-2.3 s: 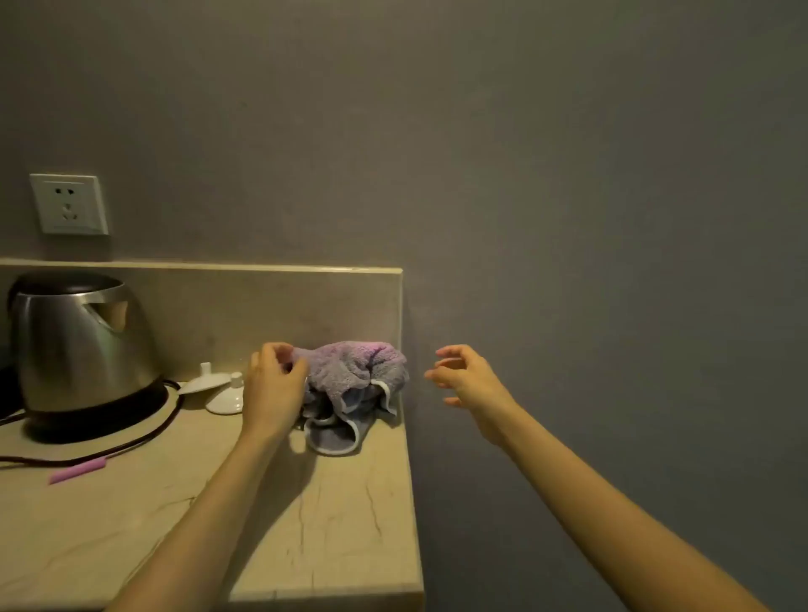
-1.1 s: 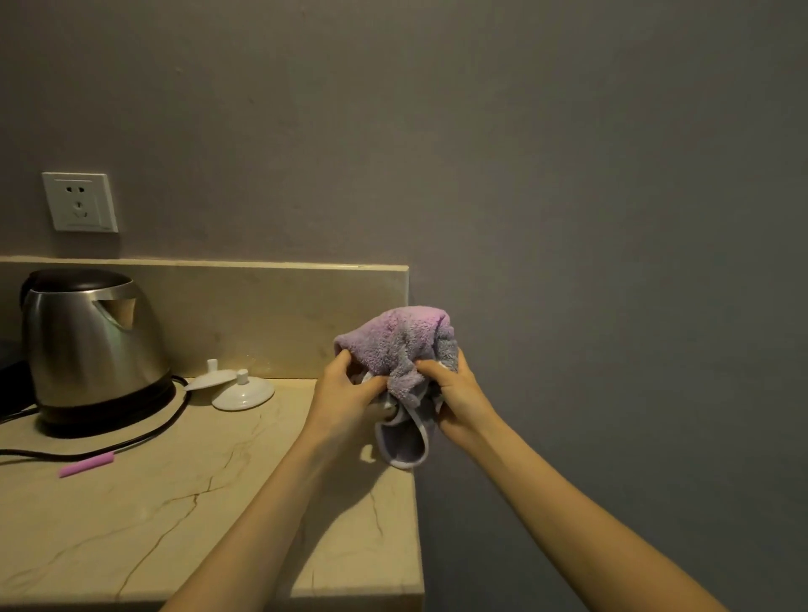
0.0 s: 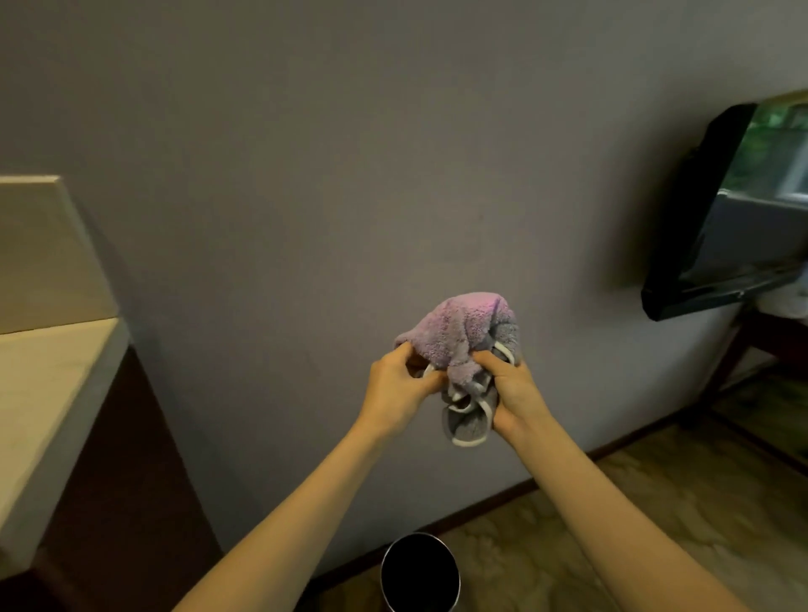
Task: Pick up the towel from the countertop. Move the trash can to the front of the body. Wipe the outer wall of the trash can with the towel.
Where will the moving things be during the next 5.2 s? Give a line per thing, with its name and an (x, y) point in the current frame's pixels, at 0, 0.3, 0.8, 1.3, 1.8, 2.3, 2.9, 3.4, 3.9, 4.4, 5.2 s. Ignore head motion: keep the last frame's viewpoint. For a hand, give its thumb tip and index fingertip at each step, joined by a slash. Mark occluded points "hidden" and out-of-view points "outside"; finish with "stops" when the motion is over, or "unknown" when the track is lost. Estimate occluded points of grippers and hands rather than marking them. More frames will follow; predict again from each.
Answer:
purple-gray towel: (467, 351) (508, 418) (491, 497) (485, 577) outside outside outside outside outside outside outside
black trash can with silver rim: (420, 580) (420, 580) (420, 580) (420, 580) (420, 580) (420, 580) (420, 580) (415, 595) (415, 599) outside (404, 605)
left hand: (444, 376)/(439, 355) (449, 421)/(454, 434) (375, 496)/(384, 500) (370, 553)/(377, 557) outside outside outside outside outside (420, 579)/(423, 586) (397, 561)/(402, 564)
right hand: (465, 355)/(470, 340) (511, 419)/(516, 405) (491, 499)/(504, 476) (484, 578)/(500, 564) outside outside outside outside outside outside outside

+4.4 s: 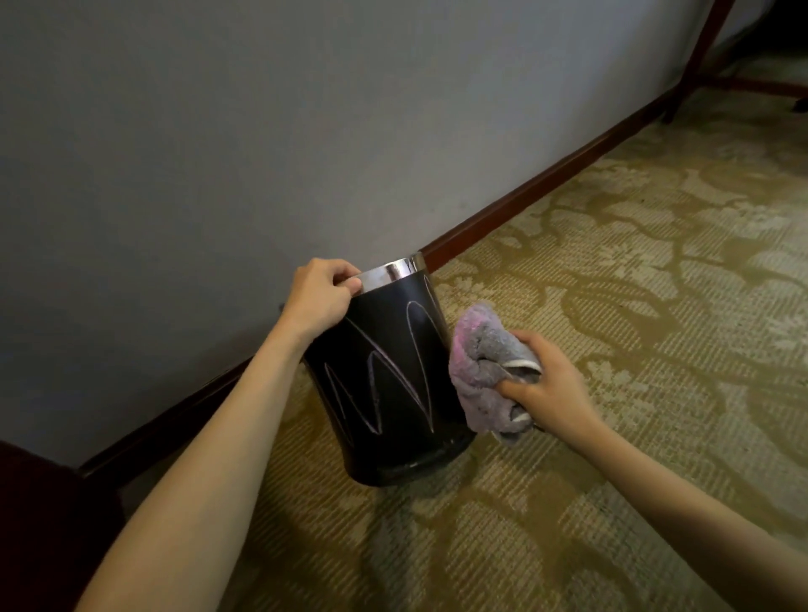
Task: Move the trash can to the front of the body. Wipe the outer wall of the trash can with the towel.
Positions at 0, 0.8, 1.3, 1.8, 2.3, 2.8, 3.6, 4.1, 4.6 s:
purple-gray towel: (490, 371) (428, 381) (400, 292) (423, 375) (401, 326) (435, 366) (448, 354) (462, 358) (466, 362)
black trash can with silver rim: (385, 372) (358, 368) (378, 366) (364, 365) (369, 363) (364, 361) (371, 359) (380, 356) (380, 359)
left hand: (355, 280)/(364, 287) (304, 274)/(317, 275) (329, 271)/(341, 273) (308, 271)/(321, 270) (311, 270)/(323, 269) (312, 268)/(324, 267) (330, 262)/(341, 256) (323, 277)/(331, 279) (296, 301)/(304, 305)
right hand: (498, 383)/(500, 338) (438, 403)/(423, 346) (400, 299)/(396, 253) (424, 390)/(404, 351) (402, 337)/(391, 296) (438, 378)/(422, 337) (445, 373)/(445, 323) (458, 380)/(461, 329) (464, 385)/(464, 334)

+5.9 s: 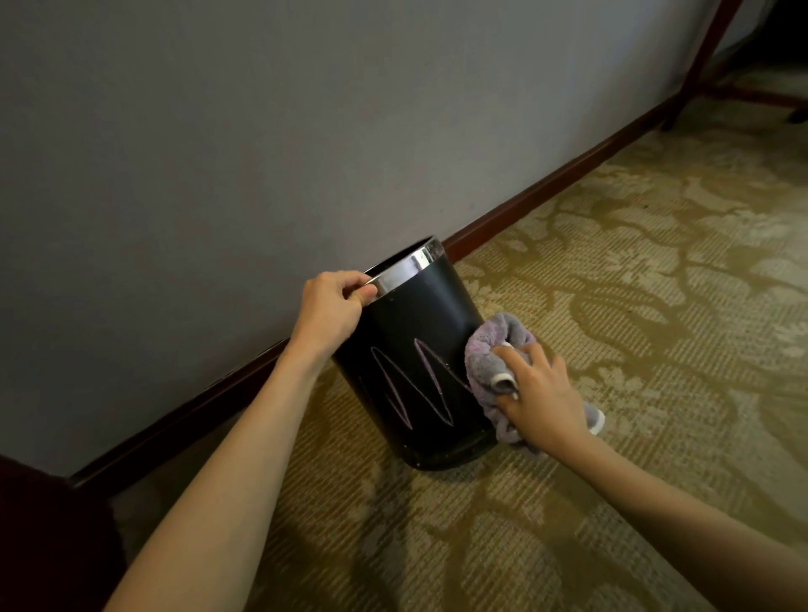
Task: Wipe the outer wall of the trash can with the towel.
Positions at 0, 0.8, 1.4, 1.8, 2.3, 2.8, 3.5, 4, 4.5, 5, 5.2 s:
purple-gray towel: (502, 372) (473, 325) (464, 333) (463, 314) (537, 396) (492, 315) (510, 372) (451, 328) (492, 351) (465, 343) (525, 385)
black trash can with silver rim: (415, 355) (422, 353) (409, 348) (418, 349) (430, 347) (441, 348) (415, 341) (400, 339) (401, 342) (406, 340) (417, 337)
left hand: (372, 286)/(382, 292) (382, 286)/(394, 291) (363, 282)/(371, 293) (396, 281)/(394, 297) (427, 274)/(430, 271) (446, 278)/(441, 298) (382, 271)/(389, 279) (375, 278)/(358, 304) (367, 281)/(351, 310) (394, 281)/(377, 309) (396, 276)/(384, 302)
right hand: (501, 391)/(494, 347) (470, 347)/(462, 296) (466, 346)/(457, 301) (464, 334)/(456, 286) (531, 412)/(521, 371) (490, 333)/(484, 285) (505, 389)/(495, 359) (452, 355)/(436, 314) (491, 370)/(485, 343) (464, 373)/(450, 335) (514, 409)/(500, 374)

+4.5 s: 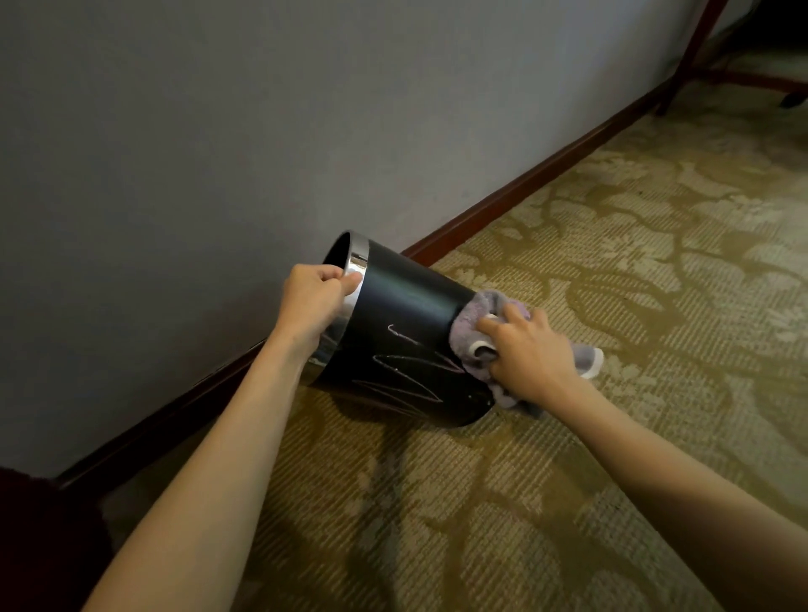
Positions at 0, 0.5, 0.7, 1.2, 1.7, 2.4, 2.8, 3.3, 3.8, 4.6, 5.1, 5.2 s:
purple-gray towel: (490, 341) (462, 333) (523, 375) (467, 310) (527, 360) (536, 351) (491, 315) (512, 342) (549, 354) (561, 348) (490, 367) (481, 352)
black trash can with silver rim: (396, 333) (402, 331) (413, 328) (420, 328) (418, 327) (430, 328) (427, 334) (409, 335) (435, 326) (433, 352) (387, 344) (392, 342)
left hand: (360, 271)/(344, 301) (388, 270)/(371, 299) (391, 265)/(377, 292) (431, 263)/(404, 291) (419, 260)/(404, 290) (440, 264)/(419, 292) (413, 275)/(399, 299) (369, 328)/(369, 297) (352, 352)/(364, 342) (384, 309)/(390, 319) (323, 286)/(334, 295) (330, 284)/(342, 293)
right hand: (489, 360)/(482, 333) (462, 365)/(446, 325) (513, 400)/(498, 364) (469, 333)/(452, 293) (519, 367)/(507, 336) (528, 341)/(525, 317) (486, 308)/(485, 288) (512, 330)/(512, 312) (543, 340)/(547, 325) (555, 341)/(557, 319) (488, 369)/(481, 346) (483, 352)/(471, 325)

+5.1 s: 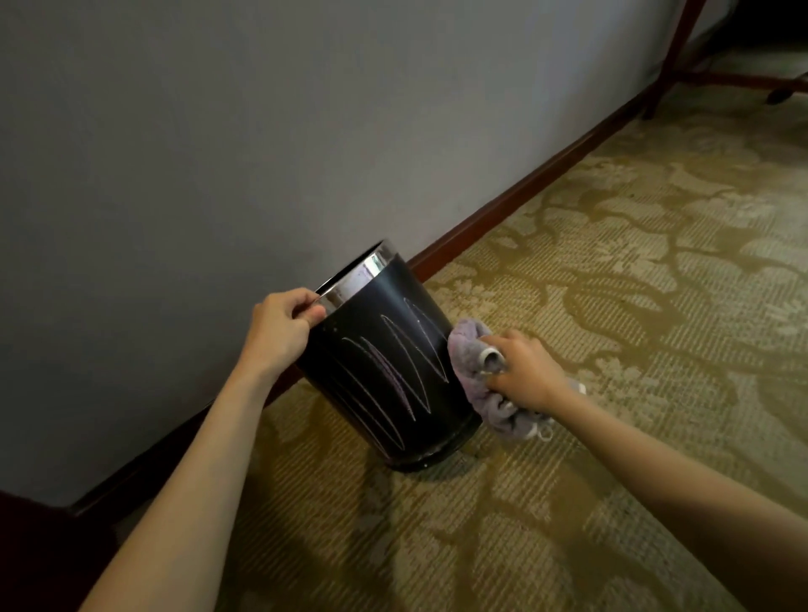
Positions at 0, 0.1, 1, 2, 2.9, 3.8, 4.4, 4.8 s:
purple-gray towel: (489, 376) (478, 362) (469, 353) (443, 302) (466, 363) (490, 367) (518, 344) (517, 371)
black trash can with silver rim: (385, 358) (390, 356) (396, 356) (406, 356) (392, 356) (390, 350) (425, 361) (408, 386)
left hand: (321, 306)/(332, 314) (328, 304)/(339, 312) (348, 297)/(360, 298) (371, 294)/(379, 297) (365, 291)/(367, 284) (309, 328)/(314, 325) (397, 324)/(387, 332) (352, 304)/(357, 316)
right hand: (487, 378)/(479, 356) (480, 362)/(467, 336) (466, 351)/(460, 332) (442, 310)/(430, 271) (470, 383)/(447, 348) (488, 382)/(471, 342) (519, 360)/(508, 317) (516, 380)/(504, 342)

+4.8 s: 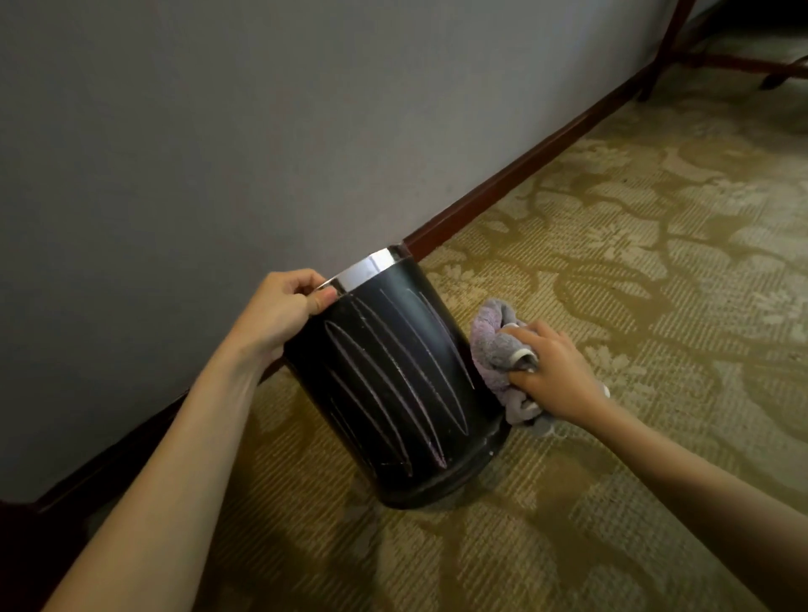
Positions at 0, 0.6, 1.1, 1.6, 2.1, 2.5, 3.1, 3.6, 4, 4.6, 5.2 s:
purple-gray towel: (508, 361) (439, 301) (457, 356) (410, 282) (489, 409) (437, 319) (476, 381) (509, 412) (526, 395) (536, 352) (541, 363)
black trash can with silver rim: (394, 377) (381, 378) (366, 378) (388, 378) (376, 380) (402, 382) (392, 376) (389, 373) (402, 360) (433, 359) (435, 356)
left hand: (334, 290)/(339, 303) (315, 295)/(321, 308) (288, 304)/(298, 313) (321, 298)/(327, 310) (320, 296)/(325, 307) (349, 296)/(348, 310) (350, 286)/(349, 299) (354, 281)/(358, 280) (310, 301)/(326, 299) (351, 298)/(364, 307) (359, 291)/(372, 301)
right hand: (507, 371)/(495, 331) (437, 309)/(419, 275) (452, 366)/(426, 339) (408, 290)/(393, 259) (470, 427)/(457, 400) (423, 329)/(412, 297) (457, 406)/(442, 365) (488, 430)/(469, 410) (507, 416)/(489, 394) (520, 346)/(508, 341) (528, 359)/(504, 336)

